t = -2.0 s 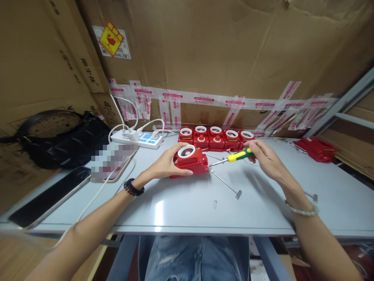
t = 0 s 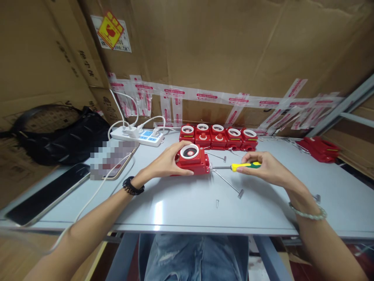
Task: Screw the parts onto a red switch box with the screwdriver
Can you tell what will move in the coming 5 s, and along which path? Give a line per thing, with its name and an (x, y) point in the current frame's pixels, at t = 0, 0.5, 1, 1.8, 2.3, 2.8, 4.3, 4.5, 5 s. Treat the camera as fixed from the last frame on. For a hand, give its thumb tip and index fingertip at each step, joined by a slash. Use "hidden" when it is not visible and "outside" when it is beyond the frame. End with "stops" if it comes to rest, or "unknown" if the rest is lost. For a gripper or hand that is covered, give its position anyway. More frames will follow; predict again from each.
red switch box with white ring: (192, 160) (192, 161) (192, 162) (193, 163) (193, 164) (194, 164) (195, 164) (195, 165) (197, 167)
green and yellow screwdriver: (237, 167) (236, 170) (235, 172) (236, 172) (236, 174) (237, 174) (244, 187) (262, 190) (235, 156)
metal T-shaped socket wrench: (228, 183) (228, 183) (228, 183) (228, 183) (228, 183) (228, 183) (232, 186) (249, 186) (258, 188)
left hand: (194, 173)/(194, 147) (194, 175)/(195, 148) (193, 175)/(195, 148) (193, 176)/(196, 149) (193, 178)/(197, 151) (193, 177)/(197, 151) (194, 177)/(198, 152) (194, 178)/(198, 152) (196, 181)/(200, 151)
right hand: (236, 169)/(243, 169) (237, 166)/(238, 174) (234, 172)/(235, 179) (233, 178)/(236, 174) (230, 173)/(233, 179) (229, 180)/(232, 177) (236, 188)/(239, 190) (257, 193)/(260, 198) (220, 157)/(223, 157)

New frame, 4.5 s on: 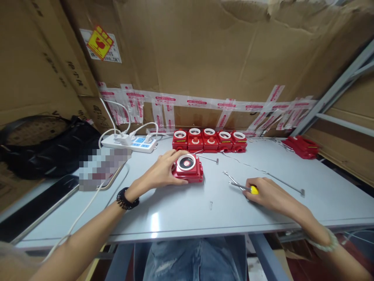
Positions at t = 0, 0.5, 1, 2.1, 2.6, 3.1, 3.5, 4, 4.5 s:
red switch box with white ring: (188, 169) (190, 171) (181, 169) (185, 171) (193, 179) stops
green and yellow screwdriver: (251, 189) (225, 158) (229, 160) (225, 146) (219, 152) (215, 153) (213, 154) stops
left hand: (188, 182)/(190, 157) (189, 185)/(192, 155) (177, 180)/(184, 153) (194, 172)/(184, 154) (201, 181)/(194, 163) stops
right hand: (247, 191)/(251, 196) (210, 160)/(214, 160) (224, 155)/(220, 143) (228, 136)/(232, 133) (217, 144)/(223, 138) (213, 146)/(218, 140) (210, 148)/(213, 139) (211, 145)/(213, 132) (211, 146)/(213, 132)

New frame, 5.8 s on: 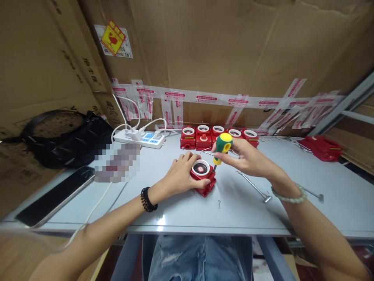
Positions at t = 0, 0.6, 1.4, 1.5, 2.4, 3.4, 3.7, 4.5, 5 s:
green and yellow screwdriver: (219, 155) (220, 150) (226, 149) (226, 149) (223, 151) stops
right hand: (215, 156)/(217, 155) (217, 140)/(224, 128) (220, 131)/(232, 137) (220, 133)/(230, 138) (216, 138)/(230, 134) (215, 137)/(226, 135) (217, 146)/(221, 142) (220, 141)/(224, 138) (221, 141)/(226, 138)

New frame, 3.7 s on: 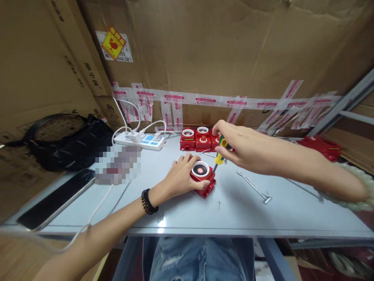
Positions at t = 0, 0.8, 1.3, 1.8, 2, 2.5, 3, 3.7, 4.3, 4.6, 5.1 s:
right hand: (216, 147)/(219, 143) (219, 143)/(223, 139) (220, 143)/(225, 140) (220, 139)/(229, 136) (222, 145)/(223, 136) (220, 145)/(226, 135) (218, 144)/(228, 136) (226, 145)/(226, 136) (220, 142)/(226, 137) (225, 146)/(225, 135) (225, 142)/(224, 132)

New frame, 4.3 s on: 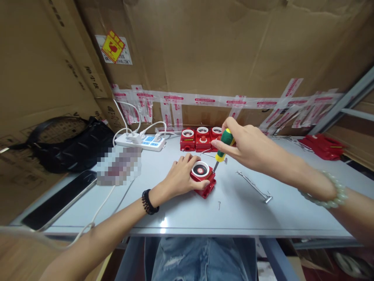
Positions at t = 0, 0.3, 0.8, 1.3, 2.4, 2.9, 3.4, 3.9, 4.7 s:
red switch box with white ring: (202, 179) (202, 179) (202, 179) (201, 177) (194, 171) (194, 171) (198, 177) (198, 171) (197, 172)
green and yellow screwdriver: (222, 151) (222, 152) (223, 151) (234, 167) (242, 173) (253, 168) (247, 154) (256, 173) (249, 165)
small silver screw: hidden hidden (213, 175) (217, 199) hidden hidden (216, 201) stops
left hand: (208, 182)/(202, 164) (208, 182)/(201, 164) (207, 182)/(201, 164) (208, 182)/(201, 165) (223, 204)/(213, 192) (222, 205)/(212, 199) (191, 183)/(201, 160) (199, 182)/(193, 154) (214, 208)/(219, 211)
right hand: (218, 143)/(225, 137) (224, 146)/(224, 136) (224, 142)/(223, 133) (233, 155)/(237, 152) (241, 156)/(246, 158) (254, 152)/(259, 153) (244, 141)/(252, 141) (244, 157)/(255, 156) (245, 152)/(254, 151)

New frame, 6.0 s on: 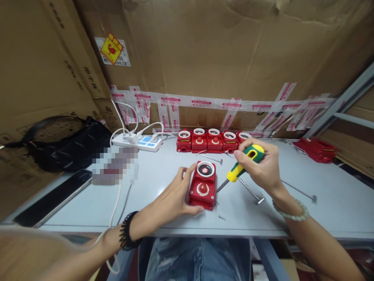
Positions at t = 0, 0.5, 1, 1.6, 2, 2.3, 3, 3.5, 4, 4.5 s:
red switch box with white ring: (203, 185) (200, 173) stops
green and yellow screwdriver: (237, 170) (243, 166) (265, 174) (255, 172) (251, 167) (250, 168) (252, 167) (225, 177) (231, 190) (225, 188)
left hand: (202, 208)/(200, 163) (227, 247)/(240, 236) (220, 238)/(236, 223) (208, 223)/(210, 226) (220, 205)/(219, 206) (214, 200)/(217, 201) unknown
right hand: (234, 152)/(242, 157) (242, 148)/(246, 155) (269, 152)/(271, 159) (257, 153)/(261, 160) (253, 149)/(257, 156) (251, 150)/(255, 157) (251, 151)/(256, 158) (223, 182)/(218, 178) (229, 195)/(230, 195) (220, 200)/(220, 197)

